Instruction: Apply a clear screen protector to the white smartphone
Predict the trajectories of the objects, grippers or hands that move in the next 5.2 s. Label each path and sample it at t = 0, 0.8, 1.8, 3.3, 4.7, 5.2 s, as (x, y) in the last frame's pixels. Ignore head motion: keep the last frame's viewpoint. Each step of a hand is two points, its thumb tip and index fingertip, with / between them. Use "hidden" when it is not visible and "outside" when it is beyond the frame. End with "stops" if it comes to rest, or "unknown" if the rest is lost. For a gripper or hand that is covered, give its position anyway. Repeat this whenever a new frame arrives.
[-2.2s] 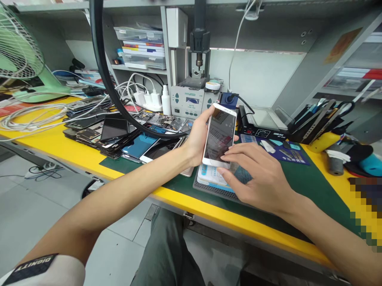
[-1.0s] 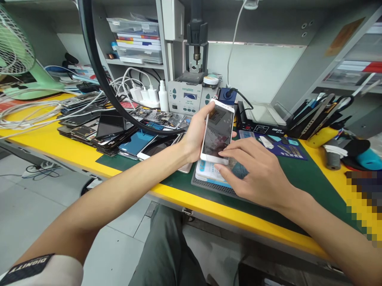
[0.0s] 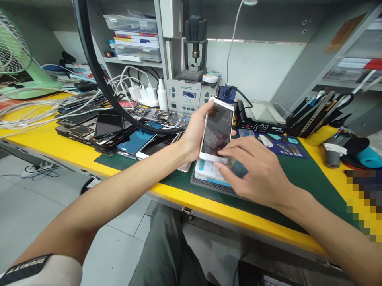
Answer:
left hand: (216, 98)/(237, 112) (215, 98)/(238, 112) (214, 99)/(232, 113) (215, 98)/(234, 117) (217, 100)/(246, 112) (216, 101)/(244, 118)
right hand: (220, 164)/(220, 157) (220, 164)/(218, 157) (219, 165)/(220, 156) (219, 165)/(220, 154) (222, 156)/(223, 153) (226, 155)/(228, 156)

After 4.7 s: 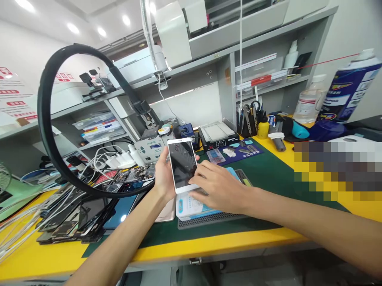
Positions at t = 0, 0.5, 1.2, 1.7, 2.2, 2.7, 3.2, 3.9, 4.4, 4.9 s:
left hand: (170, 148)/(194, 147) (170, 149)/(195, 151) (169, 149)/(197, 153) (170, 149)/(196, 150) (170, 149)/(197, 152) (170, 148)/(197, 157) (170, 149)/(198, 157) (171, 149)/(198, 156) (176, 150)/(198, 155) (176, 150)/(199, 158)
right hand: (191, 191)/(193, 186) (192, 189)/(196, 187) (191, 192)/(208, 197) stops

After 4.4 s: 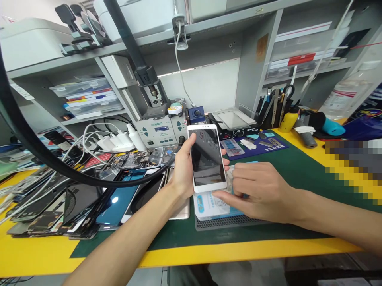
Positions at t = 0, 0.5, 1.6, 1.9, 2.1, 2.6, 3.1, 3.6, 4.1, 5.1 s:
right hand: (218, 192)/(246, 202) (218, 193)/(245, 201) (218, 193)/(240, 197) stops

